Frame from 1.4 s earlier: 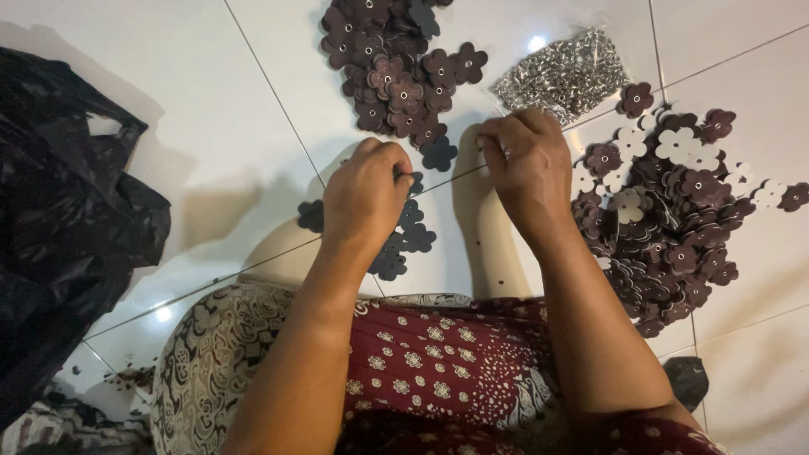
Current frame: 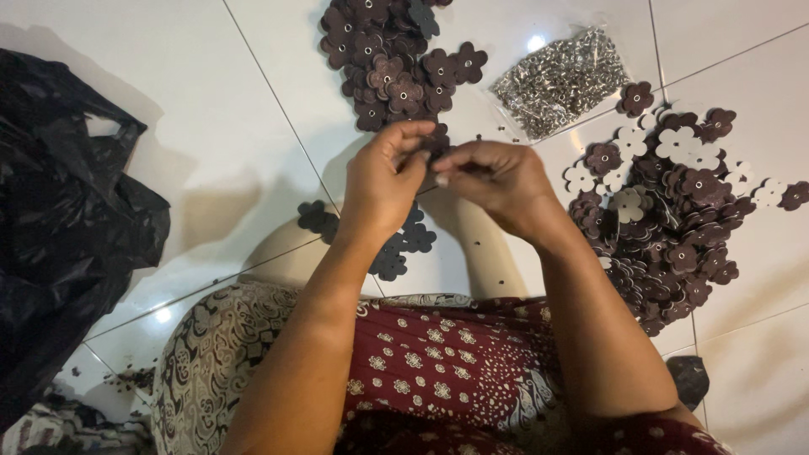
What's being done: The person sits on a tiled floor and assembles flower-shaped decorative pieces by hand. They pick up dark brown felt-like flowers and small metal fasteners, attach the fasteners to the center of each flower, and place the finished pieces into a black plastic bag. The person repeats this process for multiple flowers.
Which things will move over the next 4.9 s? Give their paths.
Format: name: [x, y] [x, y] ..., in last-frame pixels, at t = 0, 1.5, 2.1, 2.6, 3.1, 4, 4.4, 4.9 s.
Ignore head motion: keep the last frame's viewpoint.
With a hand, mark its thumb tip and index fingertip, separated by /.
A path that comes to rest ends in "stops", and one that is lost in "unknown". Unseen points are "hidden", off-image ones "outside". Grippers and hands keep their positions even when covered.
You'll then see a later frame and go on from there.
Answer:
dark brown felt flower: [431, 147] [441, 148] [448, 144] [416, 142] [417, 102] stops
dark brown felt flower: [440, 155] [440, 155] [440, 155] [440, 155] [440, 155] [441, 150] [443, 138] [451, 144]
left hand: [427, 149]/[431, 119] [438, 148]/[427, 99] [441, 155]/[432, 100] [435, 145]/[417, 88] [415, 130]/[379, 76] [434, 180]/[440, 162] [433, 137]/[434, 140] [446, 128]/[456, 121]
right hand: [443, 178]/[437, 167] [452, 153]/[452, 143] [457, 149]/[470, 136] [509, 124]/[515, 112] [494, 153]/[496, 144] [501, 154]/[499, 147] [480, 150]/[480, 143] [466, 149]/[465, 141]

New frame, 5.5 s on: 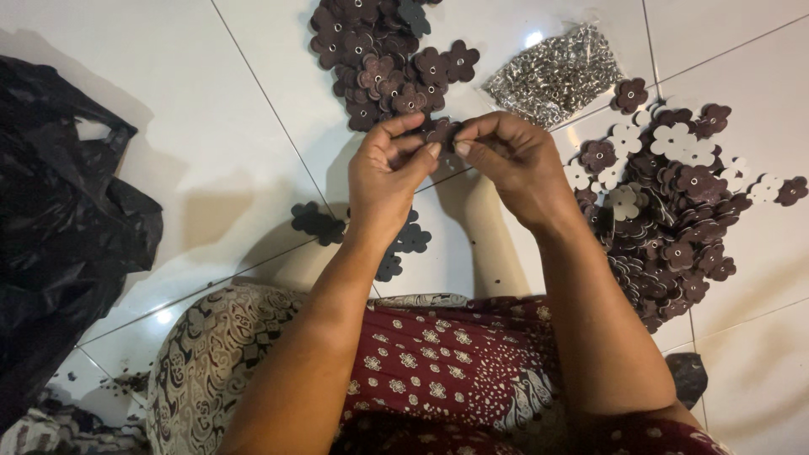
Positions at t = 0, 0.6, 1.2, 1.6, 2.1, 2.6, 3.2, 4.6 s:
dark brown felt flower: [441, 138] [444, 135] [452, 141] [444, 141] [444, 146] [417, 103] stops
dark brown felt flower: [407, 213] [407, 213] [407, 213] [407, 213] [407, 213] [407, 213] [410, 215] [440, 147]
left hand: [444, 137]/[428, 101] [446, 147]/[435, 109] [447, 155]/[436, 107] [441, 147]/[421, 92] [440, 151]/[425, 98] [424, 136]/[379, 76] [390, 200]/[401, 186] [434, 147]/[429, 109]
right hand: [461, 147]/[459, 138] [453, 148]/[454, 141] [459, 143]/[475, 125] [465, 151]/[466, 120] [459, 158]/[458, 130] [498, 148]/[494, 141] [483, 168]/[485, 159] [456, 157]/[456, 153]

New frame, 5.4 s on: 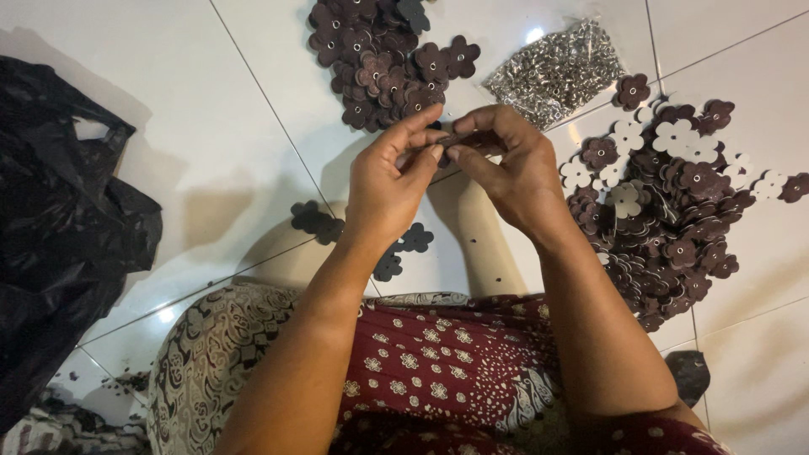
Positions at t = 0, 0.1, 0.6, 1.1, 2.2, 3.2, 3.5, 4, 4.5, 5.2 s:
dark brown felt flower: [446, 142] [449, 145] [437, 151] [405, 91] stops
dark brown felt flower: [417, 238] [417, 238] [417, 238] [417, 238] [439, 163] [441, 142] [444, 143] [451, 141] [443, 141] [431, 147]
left hand: [438, 149]/[438, 106] [441, 152]/[439, 105] [436, 158]/[429, 101] [436, 204]/[442, 193] [441, 164]/[438, 155] [434, 141]/[437, 120] [439, 147]/[440, 122] [441, 152]/[443, 124] [432, 143]/[421, 104] [427, 155]/[417, 113]
right hand: [454, 151]/[461, 131] [454, 150]/[458, 134] [459, 159]/[457, 134] [519, 158]/[524, 146] [472, 155]/[471, 143] [463, 147]/[461, 141] [460, 152]/[459, 144] [460, 151]/[469, 132] [467, 148]/[469, 128] [464, 164]/[463, 136]

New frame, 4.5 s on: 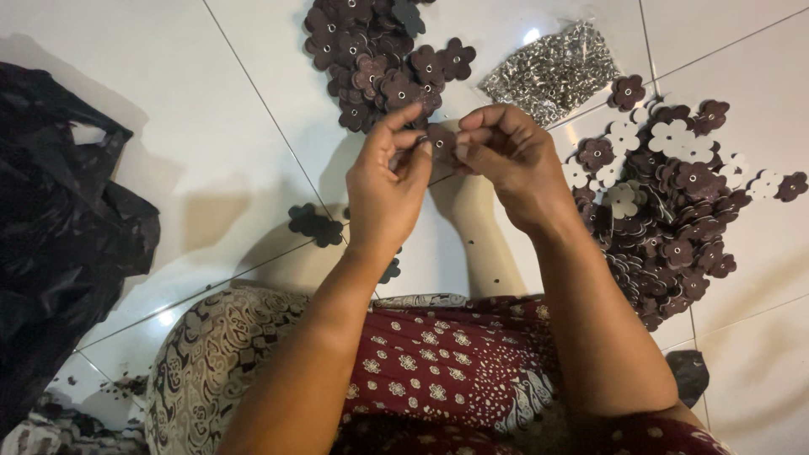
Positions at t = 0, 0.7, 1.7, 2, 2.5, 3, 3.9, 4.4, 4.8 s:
dark brown felt flower: [440, 143] [429, 149] [403, 95] stops
dark brown felt flower: hidden hidden hidden [384, 207] [450, 167] [436, 149] [435, 147] [443, 148] [436, 156]
left hand: [429, 145]/[418, 106] [424, 157]/[414, 115] [360, 200]/[362, 188] [371, 199]/[375, 204] [445, 168]/[444, 168] [436, 162]/[428, 132] [433, 160]/[422, 113] [439, 166]/[429, 117] [436, 165]/[422, 107]
right hand: [464, 149]/[466, 129] [462, 165]/[460, 138] [499, 128]/[498, 123] [482, 133]/[475, 129] [477, 137]/[477, 131] [459, 154]/[456, 147] [451, 156]/[448, 153] [452, 154]/[455, 138] [449, 162]/[442, 134]

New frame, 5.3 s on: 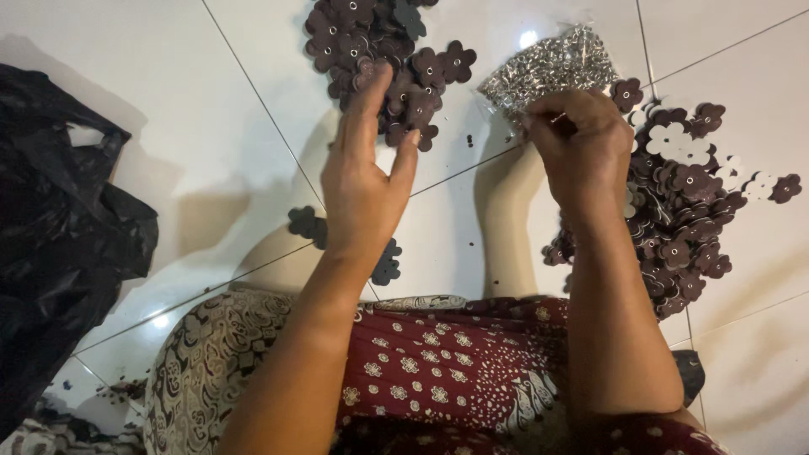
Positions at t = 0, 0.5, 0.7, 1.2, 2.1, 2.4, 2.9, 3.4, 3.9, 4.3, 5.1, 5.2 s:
dark brown felt flower: hidden hidden hidden [406, 185] [433, 146] [437, 148] [438, 151] [436, 153] [438, 151] [439, 155] [431, 151] [431, 153]
left hand: [415, 133]/[387, 73] [385, 226]/[386, 216] [383, 234]/[383, 220] [419, 188]/[408, 178] [427, 152]/[416, 118] [429, 156]/[419, 115] [430, 159]/[424, 115] [435, 161]/[418, 101] [435, 162]/[422, 96] [432, 163]/[412, 89] [423, 150]/[353, 80] [421, 150]/[352, 83]
right hand: [533, 120]/[532, 109] [513, 142]/[510, 139] [491, 146]/[486, 136] [464, 156]/[455, 151] [453, 158]/[463, 139] [449, 160]/[458, 142] [451, 158]/[463, 135] [447, 164]/[449, 125] [450, 164]/[451, 126] [448, 165]/[448, 128] [449, 158]/[445, 142] [448, 159]/[447, 146]

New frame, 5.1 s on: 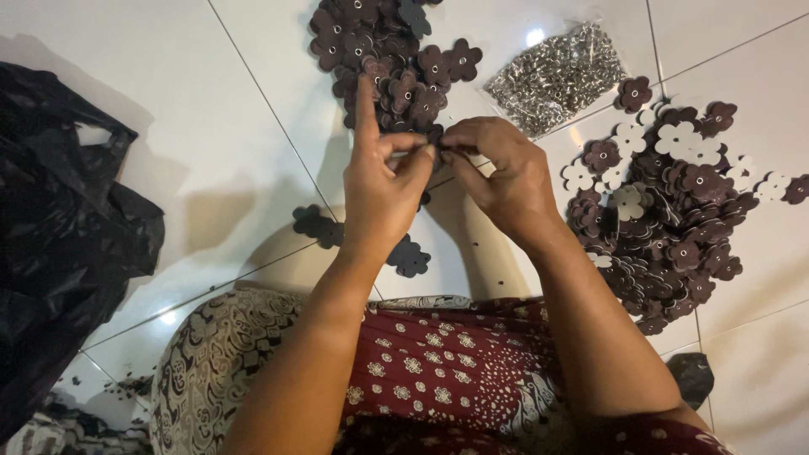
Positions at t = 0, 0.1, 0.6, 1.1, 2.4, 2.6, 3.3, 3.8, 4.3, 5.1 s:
clear plastic bag of metal eyelets: [557, 77] [557, 77] [557, 77] [557, 77] [557, 77] [557, 77] [539, 84] [543, 79] stops
dark brown felt flower: [436, 150] [436, 152] [437, 149] [439, 149] [393, 108] stops
dark brown felt flower: [423, 197] [423, 197] [423, 197] [423, 197] [423, 197] [423, 197] [423, 197] [423, 197] [424, 198] [428, 140]
small silver metal eyelet: hidden hidden hidden hidden hidden hidden hidden hidden [496, 150] [459, 141]
left hand: [428, 149]/[358, 79] [426, 149]/[357, 82] [428, 147]/[361, 78] [431, 148]/[371, 76] [397, 129]/[342, 69] [402, 133]/[358, 65] [434, 177]/[433, 152] [431, 197]/[418, 166] [419, 194]/[419, 174] [437, 156]/[416, 131]
right hand: [454, 157]/[451, 141] [453, 158]/[452, 145] [452, 153]/[453, 145] [455, 160]/[454, 151] [529, 124]/[537, 102] [516, 128]/[520, 113] [505, 140]/[507, 122] [523, 130]/[519, 121] [485, 152]/[485, 140] [468, 151]/[465, 141]

